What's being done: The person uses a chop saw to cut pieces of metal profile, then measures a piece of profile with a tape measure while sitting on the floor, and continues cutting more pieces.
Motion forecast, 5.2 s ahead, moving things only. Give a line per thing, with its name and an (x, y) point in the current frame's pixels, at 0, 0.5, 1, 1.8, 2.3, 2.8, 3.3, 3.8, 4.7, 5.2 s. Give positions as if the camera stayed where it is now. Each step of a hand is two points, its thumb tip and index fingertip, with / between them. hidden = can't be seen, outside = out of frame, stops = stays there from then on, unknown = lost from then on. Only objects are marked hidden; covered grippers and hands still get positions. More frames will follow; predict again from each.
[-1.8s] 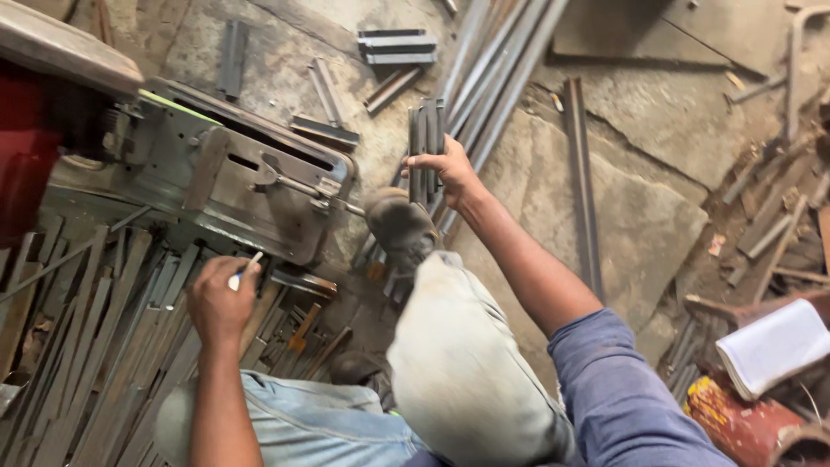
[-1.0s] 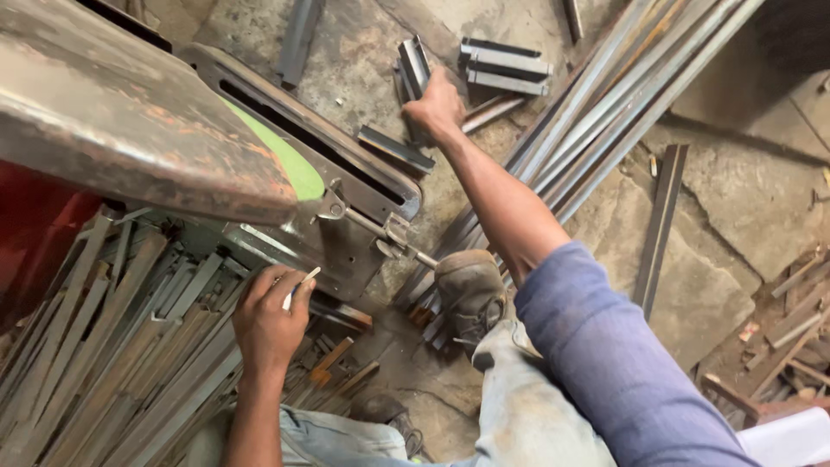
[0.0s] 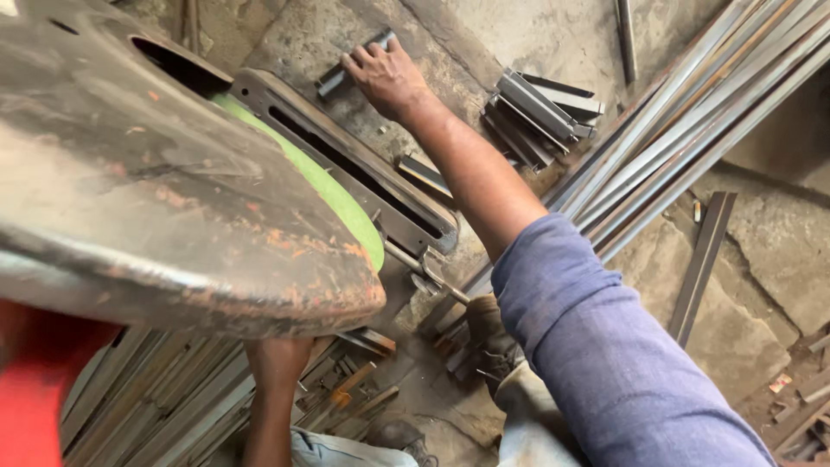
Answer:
short steel angle piece: (354, 66) (395, 108) (414, 152) (451, 136) stops
short steel angle piece: (428, 178) (428, 178) (424, 171) (444, 137) stops
long rusty angle iron: (702, 269) (702, 269) (702, 269) (702, 269) (717, 400) (727, 408) outside outside outside outside
white chalk stick: (315, 311) (300, 320) (313, 318) (305, 351) (264, 341) (277, 381) (328, 365) outside outside outside
left hand: (313, 304)/(293, 301) (319, 301)/(308, 290) (323, 309)/(315, 303) (322, 339)/(315, 328) (274, 338)/(267, 333) (288, 378)/(279, 373) (338, 364)/(324, 357) outside outside outside
right hand: (371, 77)/(346, 48) (415, 115)/(412, 94) (430, 173)/(430, 144) (615, 103)/(659, 82) (630, 365)/(680, 362) (629, 360)/(652, 345) (685, 356)/(670, 359) outside (436, 348)/(430, 347) (407, 356)/(401, 356)

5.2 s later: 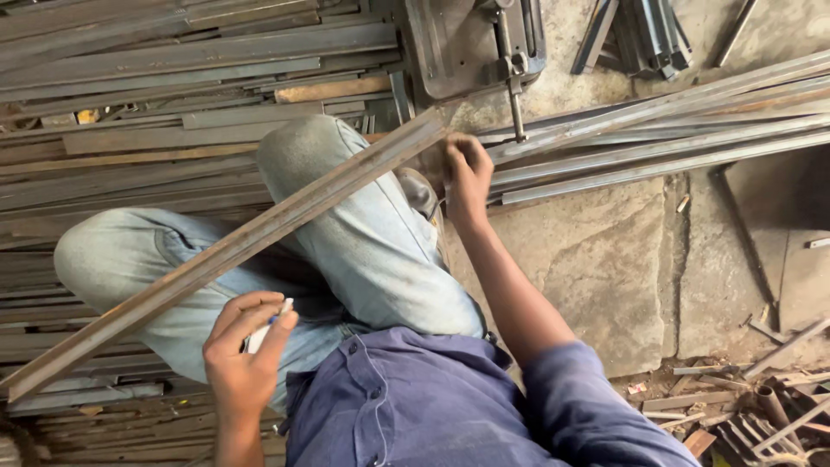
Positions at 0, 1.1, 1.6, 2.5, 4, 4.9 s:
long rusty angle iron: (231, 252) (231, 252) (215, 258) (221, 243) stops
white chalk stick: (281, 310) hidden hidden hidden (414, 200) (339, 201)
blue and white tape measure: (261, 336) (335, 315) (218, 293) (195, 272) stops
left hand: (290, 312)/(282, 301) (386, 337)/(344, 257) (263, 272)/(218, 240) (220, 253)/(202, 260) stops
right hand: (444, 153)/(437, 151) (349, 303)/(352, 292) (482, 163)/(487, 161) (484, 144)/(482, 122) (412, 204)/(411, 193) (345, 204)/(343, 203)

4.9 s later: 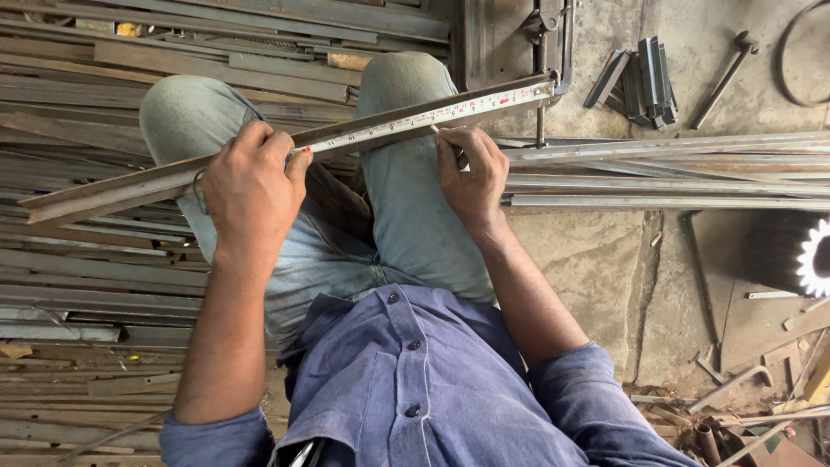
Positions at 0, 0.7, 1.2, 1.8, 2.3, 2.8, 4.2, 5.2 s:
long rusty angle iron: (292, 149) (293, 150) (294, 148) (290, 154) (284, 159) (306, 161) (302, 171) (325, 166)
white chalk stick: (438, 132) (449, 134) (453, 131) (427, 139) (404, 153) (355, 180) (364, 167) hidden
blue and white tape measure: (279, 161) (279, 163) (280, 162) (277, 166) (274, 168) (247, 182) (252, 186) (252, 193)
left hand: (310, 157)/(287, 152) (309, 159)/(286, 154) (308, 160)/(287, 154) (308, 161)/(286, 155) (306, 162)/(281, 158) (278, 177)/(254, 170) (276, 179)/(253, 174) (291, 187)/(265, 173)
right hand: (441, 137)/(443, 135) (450, 138)/(454, 134) (449, 146)/(450, 143) (431, 142)/(432, 139) (410, 159)/(411, 155) (362, 186)/(362, 175) (373, 173)/(372, 170) (385, 230)/(364, 223)

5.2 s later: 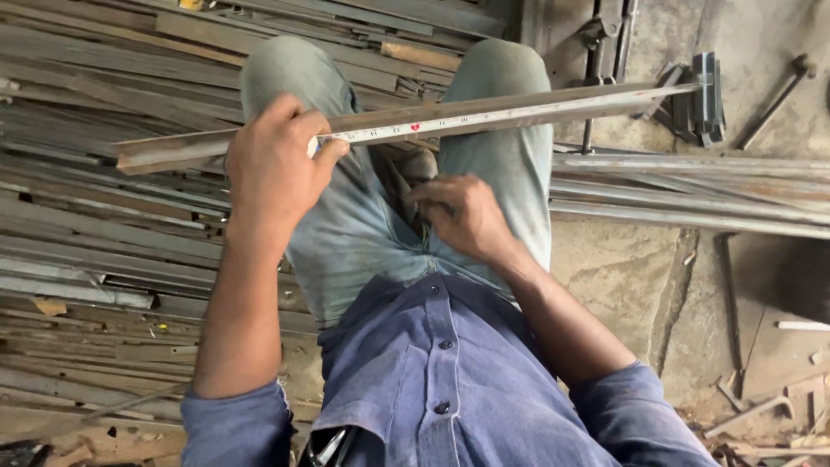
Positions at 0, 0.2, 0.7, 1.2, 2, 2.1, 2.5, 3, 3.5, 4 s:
long rusty angle iron: (396, 126) (401, 125) (466, 130) (435, 144) outside outside (483, 9) outside outside outside
blue and white tape measure: (311, 147) (361, 166) (572, 206) (586, 281) hidden hidden hidden hidden hidden hidden
red chop saw: (584, 39) (584, 39) (584, 39) (584, 39) (584, 39) (584, 39) (584, 39) outside outside outside
left hand: (350, 146)/(327, 128) (417, 178)/(382, 94) (511, 225)/(520, 134) (396, 158)/(406, 119) (451, 20)/outside (457, 13)/outside (472, 30)/outside (470, 5)/outside outside outside
right hand: (431, 205)/(411, 195) (430, 208)/(412, 208) (588, 220)/(584, 201) (593, 266)/(598, 270) (593, 264)/(624, 269) (628, 242)/(663, 245) outside outside outside (760, 2)/outside

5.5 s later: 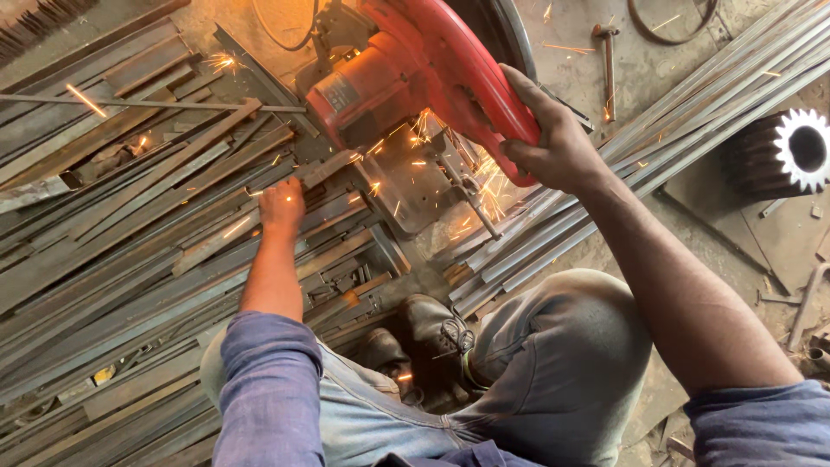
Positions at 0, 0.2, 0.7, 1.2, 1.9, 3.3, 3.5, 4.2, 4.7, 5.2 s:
long rusty angle iron: (301, 189) (300, 189) (303, 187) (322, 187) (310, 196) (307, 177) (308, 179) (299, 185) stops
red chop saw: (425, 78) (425, 77) (424, 60) (419, 51) (407, 58) (418, 74) stops
left hand: (292, 188)/(291, 189) (293, 187)/(291, 185) (306, 192)/(293, 189) (303, 45)/(310, 42) (254, 221)/(251, 206) (313, 184)/(307, 178) (312, 185)/(307, 178) (261, 207)/(260, 209) stops
right hand: (508, 148)/(506, 63) (509, 151)/(509, 67) (507, 108)/(495, 17) (492, 78)/outside (461, 33)/(466, 39) (492, 141)/(489, 50) (491, 141)/(489, 52) (501, 136)/(500, 49) (502, 141)/(502, 51) (502, 140)/(502, 56)

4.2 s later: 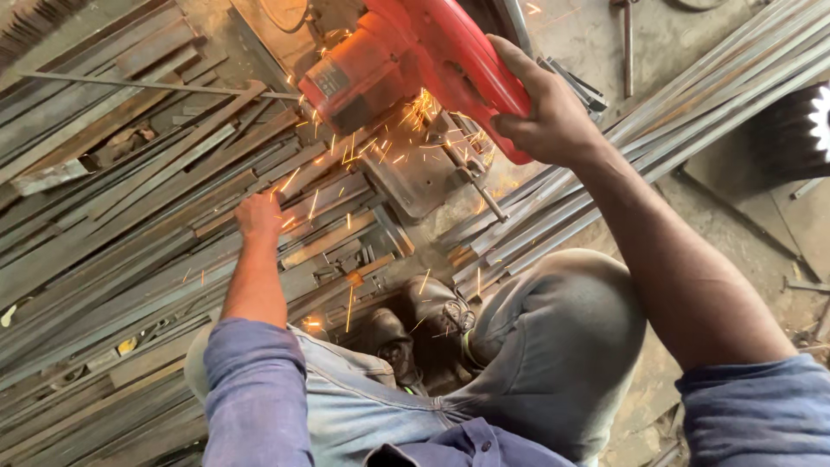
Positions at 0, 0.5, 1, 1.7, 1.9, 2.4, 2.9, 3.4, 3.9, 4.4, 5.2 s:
left hand: (268, 201)/(268, 203) (273, 197)/(268, 203) (268, 197)/(267, 201) (273, 203)/(273, 204) (272, 202)/(272, 202) (272, 201)/(271, 199) (273, 201)/(270, 199) (274, 197)/(273, 199) (274, 196)/(271, 198) (276, 199)/(276, 202) (291, 203)/(277, 201)
right hand: (497, 125)/(493, 32) (498, 129)/(495, 34) (499, 128)/(495, 39) (488, 112)/(474, 11) (488, 113)/(481, 11) (489, 126)/(490, 28) (499, 125)/(493, 32) (502, 127)/(495, 35) (502, 130)/(496, 41) (497, 117)/(491, 16) (501, 125)/(493, 26)

